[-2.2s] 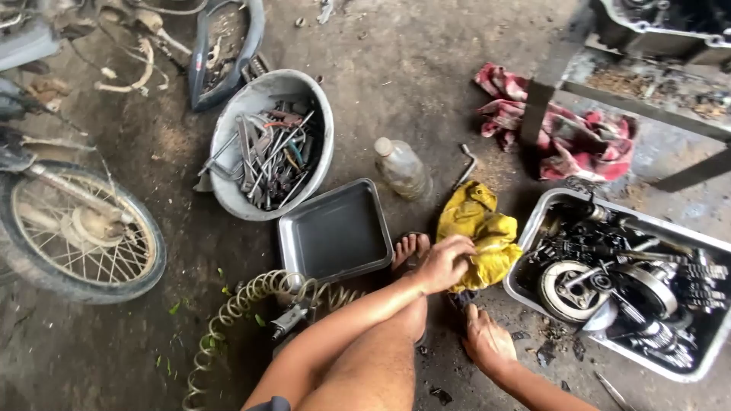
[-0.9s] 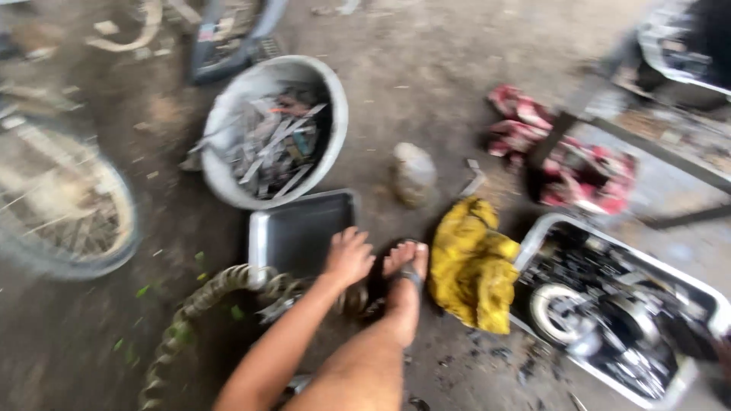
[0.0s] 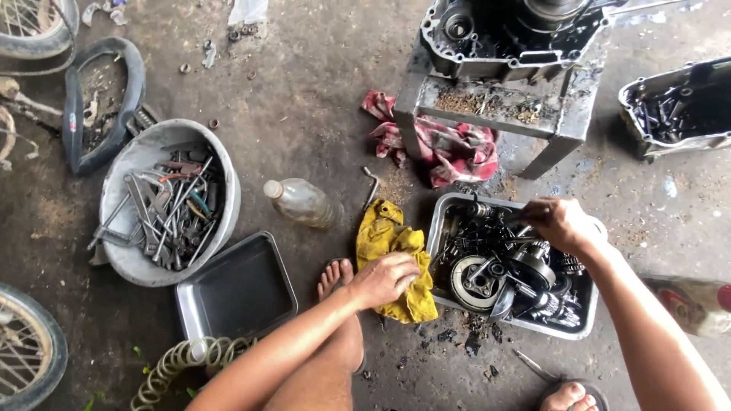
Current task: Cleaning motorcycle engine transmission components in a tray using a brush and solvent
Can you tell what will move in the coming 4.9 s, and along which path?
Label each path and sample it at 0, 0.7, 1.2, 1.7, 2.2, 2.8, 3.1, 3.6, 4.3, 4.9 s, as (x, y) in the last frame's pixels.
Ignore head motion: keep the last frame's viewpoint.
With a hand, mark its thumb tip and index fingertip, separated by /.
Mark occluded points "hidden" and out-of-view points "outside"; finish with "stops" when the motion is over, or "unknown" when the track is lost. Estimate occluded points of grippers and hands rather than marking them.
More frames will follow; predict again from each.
yellow rag: (394, 257) (420, 255) stops
dark-handled cleaning brush: (530, 213) (520, 209) (513, 206) (531, 202) (555, 232) (580, 256) (544, 254) (520, 258) (522, 266) (539, 209)
metal gear shift drum with forks: (480, 211) (480, 211) (479, 205) (478, 198) (474, 226) (506, 243) (484, 248) (487, 255) (478, 243) (476, 236)
left hand: (414, 272)/(419, 272) (448, 212)/(449, 215) (474, 207)/(490, 200) (473, 206)/(467, 187) (463, 200)/(477, 191) (506, 263)/(513, 224) (487, 226)/(494, 229) (487, 235)/(494, 239) (471, 221)/(482, 229) (464, 220)/(468, 225)
right hand: (524, 214)/(521, 215) (521, 219)/(516, 207) (513, 216)/(508, 207) (538, 206)/(541, 196) (555, 242)/(560, 226) (572, 261)/(581, 248) (541, 262)/(548, 246) (515, 270)/(514, 260) (520, 279)/(517, 267) (529, 198)/(526, 185)

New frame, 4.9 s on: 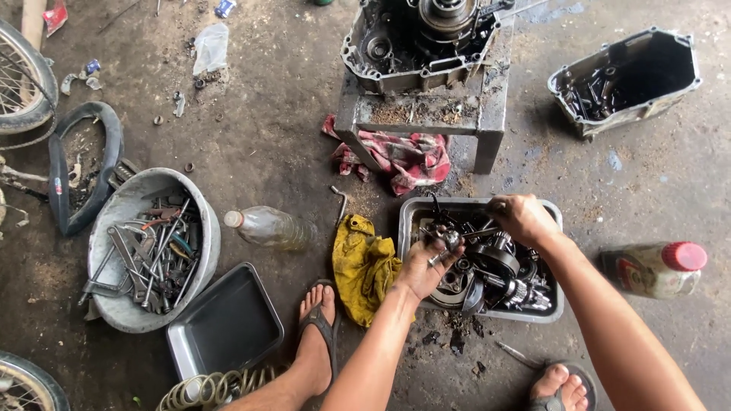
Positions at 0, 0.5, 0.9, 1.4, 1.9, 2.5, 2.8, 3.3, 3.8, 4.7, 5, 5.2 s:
dark-handled cleaning brush: (491, 208) (473, 251) (473, 242) (473, 231) (500, 206) (491, 214) (475, 246) (476, 260) (487, 216) (472, 256) (494, 209) (482, 215)
left hand: (430, 227)/(437, 231) (438, 223)/(440, 227) (443, 222)/(453, 230) (460, 232)/(459, 243) (429, 226)/(438, 226) (425, 224)/(436, 227) (423, 223)/(441, 226) (428, 223)/(446, 225) (426, 221)/(447, 228) (436, 227)/(450, 232) (429, 213)/(447, 222) (445, 224)/(446, 231)
right hand: (481, 198)/(475, 187) (466, 256)/(461, 247) (463, 247)/(465, 240) (464, 234)/(467, 228) (488, 216)/(489, 205) (479, 221)/(479, 209) (470, 258)/(468, 247) (481, 264)/(475, 255) (489, 222)/(485, 215) (467, 255)/(468, 247) (491, 216)/(488, 209) (486, 217)/(482, 216)

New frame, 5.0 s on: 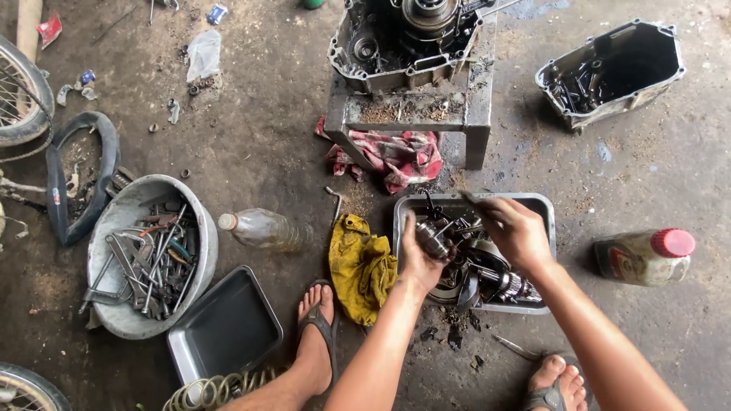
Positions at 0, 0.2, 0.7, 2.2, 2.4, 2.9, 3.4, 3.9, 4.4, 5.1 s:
dark-handled cleaning brush: (482, 207) (472, 213) (448, 249) (471, 218) (479, 210) (464, 240) (455, 258) (450, 245) (482, 210) (484, 242)
left hand: (419, 213)/(438, 221) (436, 223)/(438, 230) (422, 227)/(441, 229) (419, 222)/(429, 230) (421, 225)/(431, 233) (421, 229)/(432, 235) (427, 224)/(431, 229) (419, 220)/(428, 228) (399, 215)/(433, 220) (423, 223)/(439, 219)
right hand: (479, 214)/(476, 207) (476, 215)/(473, 214) (455, 253)/(448, 244) (475, 222)/(472, 219) (468, 216)/(467, 208) (468, 250)/(463, 241) (457, 265)/(451, 254) (462, 262)/(454, 253) (481, 217)/(476, 208) (479, 244)/(478, 237)

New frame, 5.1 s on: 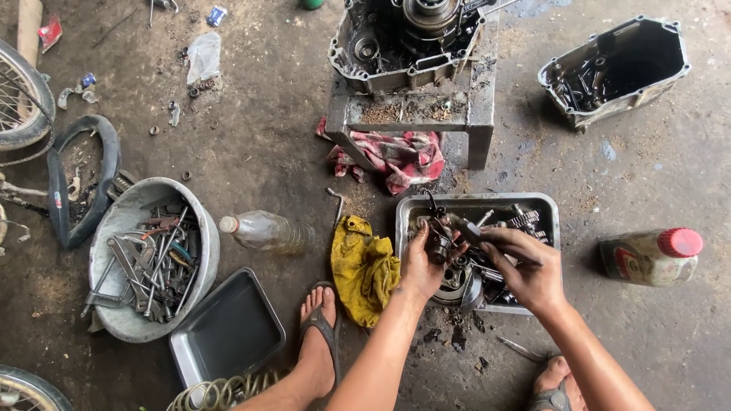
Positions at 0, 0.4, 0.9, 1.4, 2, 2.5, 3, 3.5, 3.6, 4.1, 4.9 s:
dark-handled cleaning brush: (485, 241) (475, 236) (470, 241) (463, 237) (481, 211) (483, 205) (461, 262) (454, 262) (462, 257) (453, 256) (495, 216)
left hand: (425, 223)/(440, 218) (432, 223)/(445, 226) (444, 230)/(443, 238) (425, 224)/(426, 233) (426, 221)/(432, 221) (437, 237)/(433, 221) (424, 224)/(433, 234) (419, 219)/(426, 224) (416, 223)/(425, 228) (416, 222)/(430, 231) (419, 225)/(435, 230)
right hand: (480, 243)/(479, 237) (470, 244)/(468, 237) (468, 253)/(462, 240) (466, 247)/(460, 238) (486, 219)/(480, 208) (479, 212)/(477, 203) (457, 268)/(453, 258) (455, 273)/(448, 261) (458, 268)/(454, 255) (458, 264)/(454, 256) (484, 223)/(483, 214)

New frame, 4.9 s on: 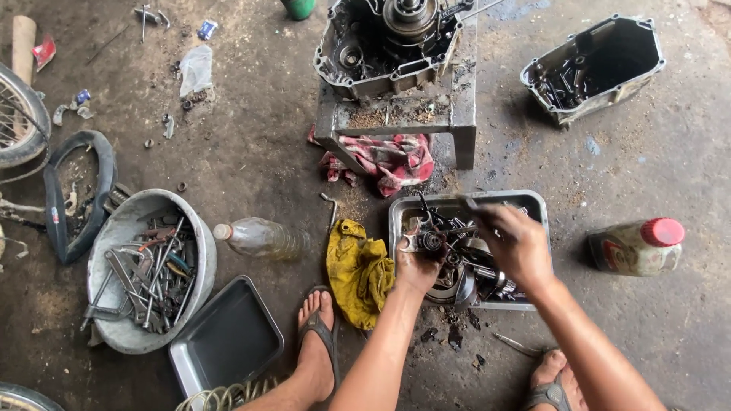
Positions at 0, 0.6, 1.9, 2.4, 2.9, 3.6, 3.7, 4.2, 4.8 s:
dark-handled cleaning brush: (482, 215) (463, 211) (471, 255) (457, 257) (468, 254) (461, 259) (462, 254) (470, 204) (473, 207)
metal gear shift drum with forks: (427, 241) (422, 243) (428, 251) (429, 251) (429, 266) (433, 252) (434, 254) (432, 256) (436, 231)
left hand: (411, 228)/(427, 231) (408, 233)/(422, 232) (422, 229)/(435, 225) (422, 230)/(436, 228) (424, 233)/(458, 232) (424, 231)/(433, 258) (422, 233)/(426, 264) (412, 228)/(436, 250) (433, 242)/(431, 221)
right hand: (472, 222)/(470, 213) (452, 219)/(452, 210) (465, 266)/(460, 258) (462, 269)/(457, 260) (458, 265)/(456, 258) (460, 264)/(458, 255) (461, 261)/(459, 253) (464, 213)/(461, 207) (459, 211)/(459, 203)

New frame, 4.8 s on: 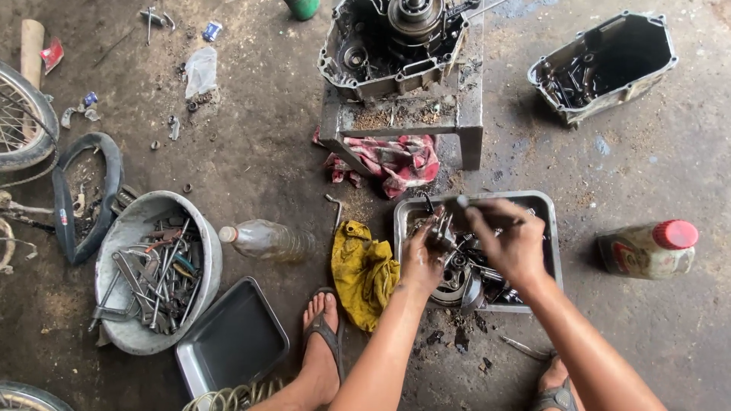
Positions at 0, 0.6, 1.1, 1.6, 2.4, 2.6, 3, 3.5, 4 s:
dark-handled cleaning brush: (477, 211) (469, 252) (533, 237) (463, 209) (467, 218) (481, 210) (498, 226) (479, 250) (512, 208)
metal gear shift drum with forks: (440, 234) (430, 238) (398, 222) (401, 223) stops
long steel spindle shaft: hidden hidden hidden hidden (408, 234) (416, 218) (458, 238) (470, 234) (463, 245)
left hand: (437, 245)/(435, 223) (417, 216)/(422, 221) (417, 231)/(418, 212) (436, 249)/(441, 243) (415, 242)/(417, 240) (412, 221)/(425, 208) (436, 223)/(455, 228) (443, 231)/(463, 240) (452, 242)/(454, 260)
right hand: (464, 215)/(464, 207) (477, 263)/(473, 253) (523, 232)/(525, 228) (468, 217)/(464, 214) (469, 225)/(463, 220) (478, 216)/(478, 206) (485, 228)/(486, 221) (476, 244)/(476, 241) (499, 207)/(503, 212)

